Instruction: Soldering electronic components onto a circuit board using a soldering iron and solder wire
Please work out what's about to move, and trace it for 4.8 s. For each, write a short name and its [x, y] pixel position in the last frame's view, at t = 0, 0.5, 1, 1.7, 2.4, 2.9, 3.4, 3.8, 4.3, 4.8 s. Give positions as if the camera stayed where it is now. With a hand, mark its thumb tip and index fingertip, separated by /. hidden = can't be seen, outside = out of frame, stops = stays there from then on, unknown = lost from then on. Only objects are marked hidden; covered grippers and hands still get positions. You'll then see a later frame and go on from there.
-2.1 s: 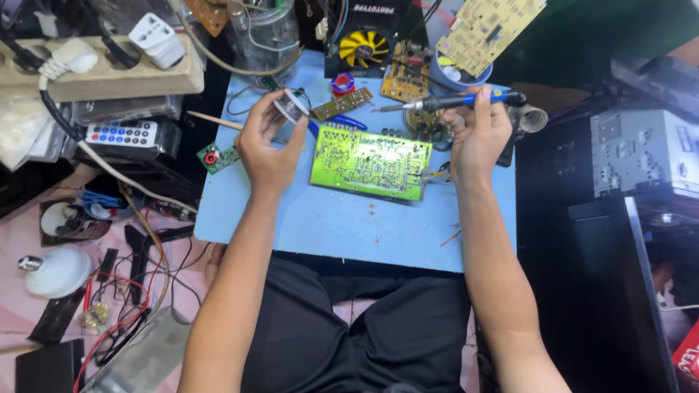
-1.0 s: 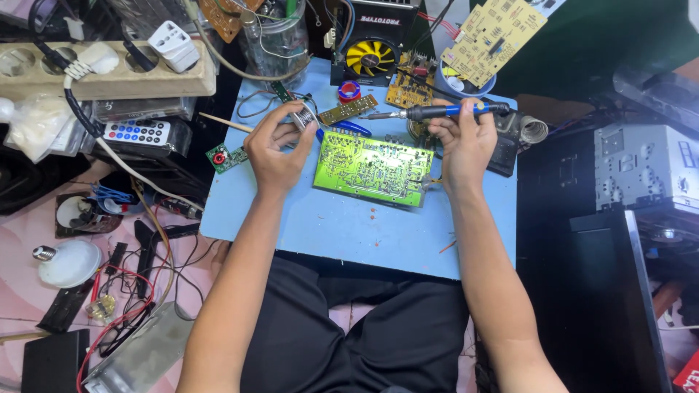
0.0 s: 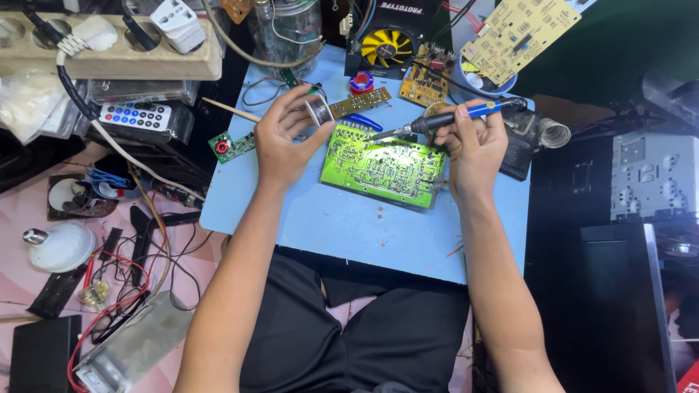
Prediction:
blue and black soldering iron: [443, 119] [443, 117] [426, 129] [424, 128] [455, 107] [462, 82] [463, 69] [468, 60] [458, 66] [464, 65]
spool of solder wire: [319, 110] [320, 112] [328, 121] [326, 120] [300, 120] stops
left hand: [336, 125]/[310, 88] [335, 127]/[320, 95] [339, 138]/[328, 107] [336, 132]/[326, 106] [362, 169]/[347, 156] outside outside [478, 346]/outside [488, 357]/outside [361, 169]/[372, 143]
right hand: [463, 107]/[466, 103] [461, 107]/[467, 100] [434, 119]/[443, 113] [431, 118]/[442, 115] [470, 96]/[475, 93] [469, 77]/[474, 75] [473, 58]/[480, 56] [483, 53]/[490, 49] [466, 57]/[472, 53] [474, 57]/[483, 52]

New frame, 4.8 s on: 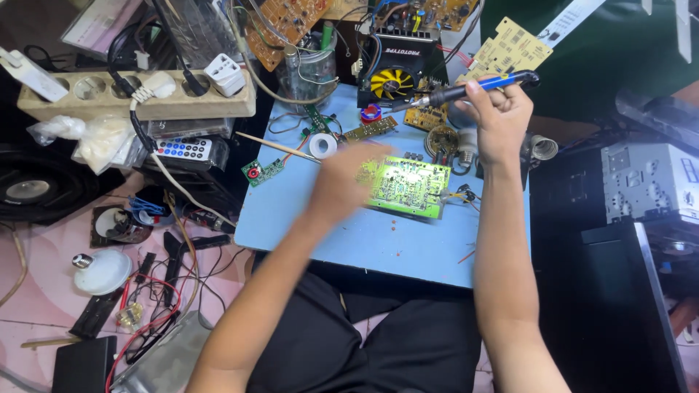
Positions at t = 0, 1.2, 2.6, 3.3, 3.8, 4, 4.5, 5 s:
blue and black soldering iron: [459, 93] [449, 128] [434, 132] [433, 136] [429, 142] [428, 143] [425, 144] [422, 145]
spool of solder wire: [322, 145] [332, 125] [326, 137] [334, 137] [340, 144] stops
left hand: [377, 184]/[386, 161] [336, 135]/[329, 114] [337, 145]/[328, 126] [346, 147]/[332, 123] [351, 155]/[338, 132] [350, 156]/[341, 135] stops
right hand: [467, 86]/[474, 82] [453, 120]/[457, 115] [432, 129]/[441, 122] [436, 128]/[442, 123] [430, 133]/[440, 129] [428, 134]/[438, 129] [424, 137]/[436, 132] [423, 137]/[432, 132]

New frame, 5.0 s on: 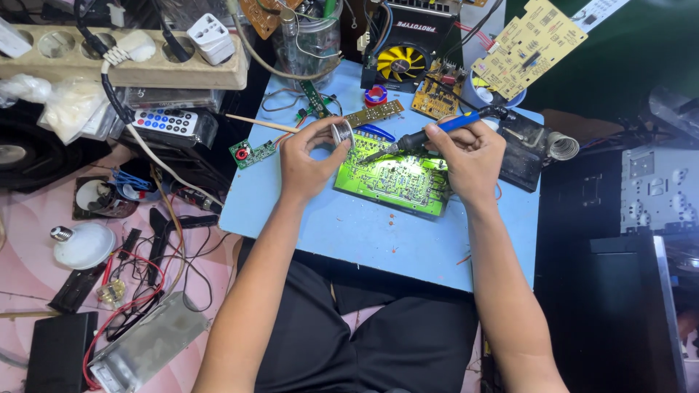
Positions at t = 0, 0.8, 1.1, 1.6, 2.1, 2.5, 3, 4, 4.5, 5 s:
right hand: [429, 127]/[440, 122] [430, 125]/[440, 121] [430, 124]/[442, 121] [429, 125]/[441, 121] [426, 127]/[438, 121] [424, 127]/[437, 121] [426, 128]/[437, 122] [426, 132]/[439, 121] [438, 122]/[451, 116] [441, 121]/[453, 116]

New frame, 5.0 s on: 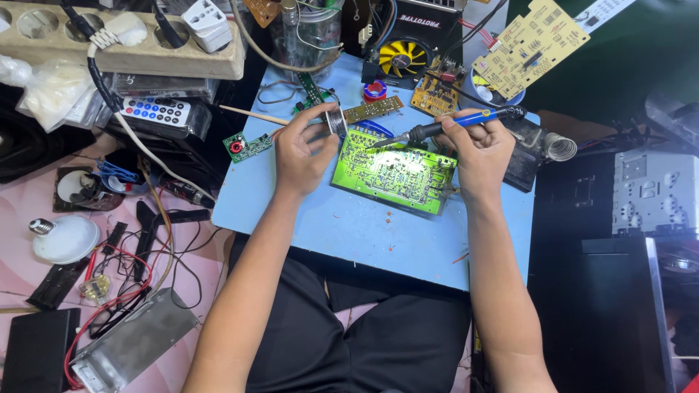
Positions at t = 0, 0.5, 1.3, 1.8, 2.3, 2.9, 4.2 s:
spool of solder wire: [335, 121] [335, 126] [328, 121] [327, 122] [324, 113] [326, 113] [312, 112]
left hand: [338, 137]/[335, 107] [339, 130]/[335, 119] [330, 119]/[328, 111] [330, 118]/[330, 104] [335, 124]/[320, 100] [335, 124]/[326, 97] [327, 118]/[308, 93]
right hand: [443, 118]/[455, 113] [444, 117]/[455, 114] [446, 116]/[457, 113] [448, 117]/[458, 113] [448, 116]/[458, 112] [454, 111]/[462, 107] [451, 116]/[469, 104]

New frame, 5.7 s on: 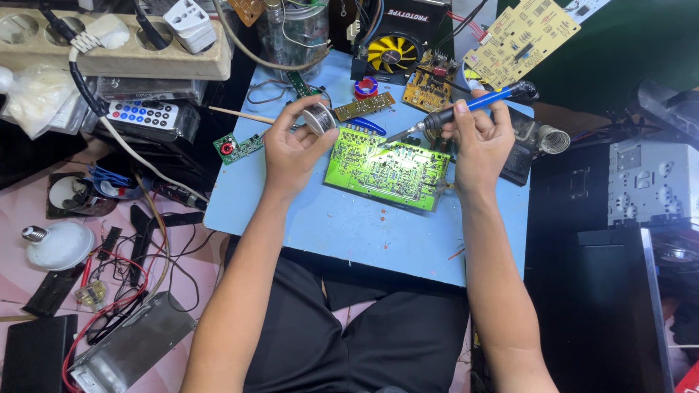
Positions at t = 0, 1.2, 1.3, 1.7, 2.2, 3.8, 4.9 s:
blue and black soldering iron: [453, 114] [428, 123] [425, 124] [419, 125] [416, 126] [421, 129] [414, 132]
spool of solder wire: [319, 119] [313, 111] [309, 108] stops
left hand: [337, 132]/[318, 98] [321, 120]/[310, 95] [316, 118]/[303, 95] [313, 115]/[291, 95] [318, 116]/[297, 99] [323, 116]/[298, 109] [320, 114]/[297, 109]
right hand: [460, 102]/[474, 92] [423, 121]/[441, 108] [421, 122]/[439, 110] [418, 123]/[435, 112] [417, 123]/[430, 114] [422, 120]/[443, 117] [410, 125]/[422, 123]

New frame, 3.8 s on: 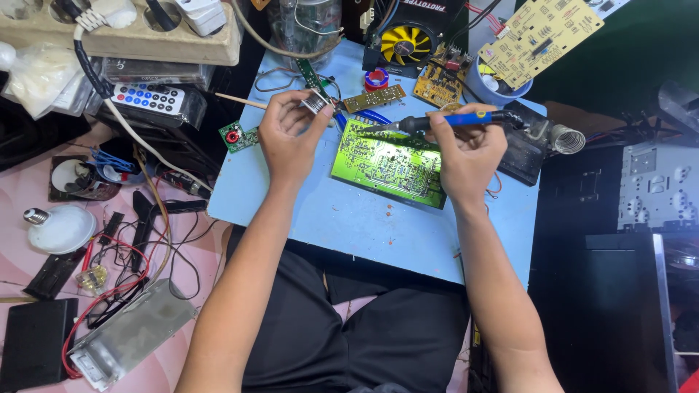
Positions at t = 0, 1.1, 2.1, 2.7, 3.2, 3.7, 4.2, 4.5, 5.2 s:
blue and black soldering iron: [435, 123] [427, 127] [422, 129] stops
right hand: [436, 114]/[457, 112] [423, 119]/[435, 118] [417, 123]/[429, 119] stops

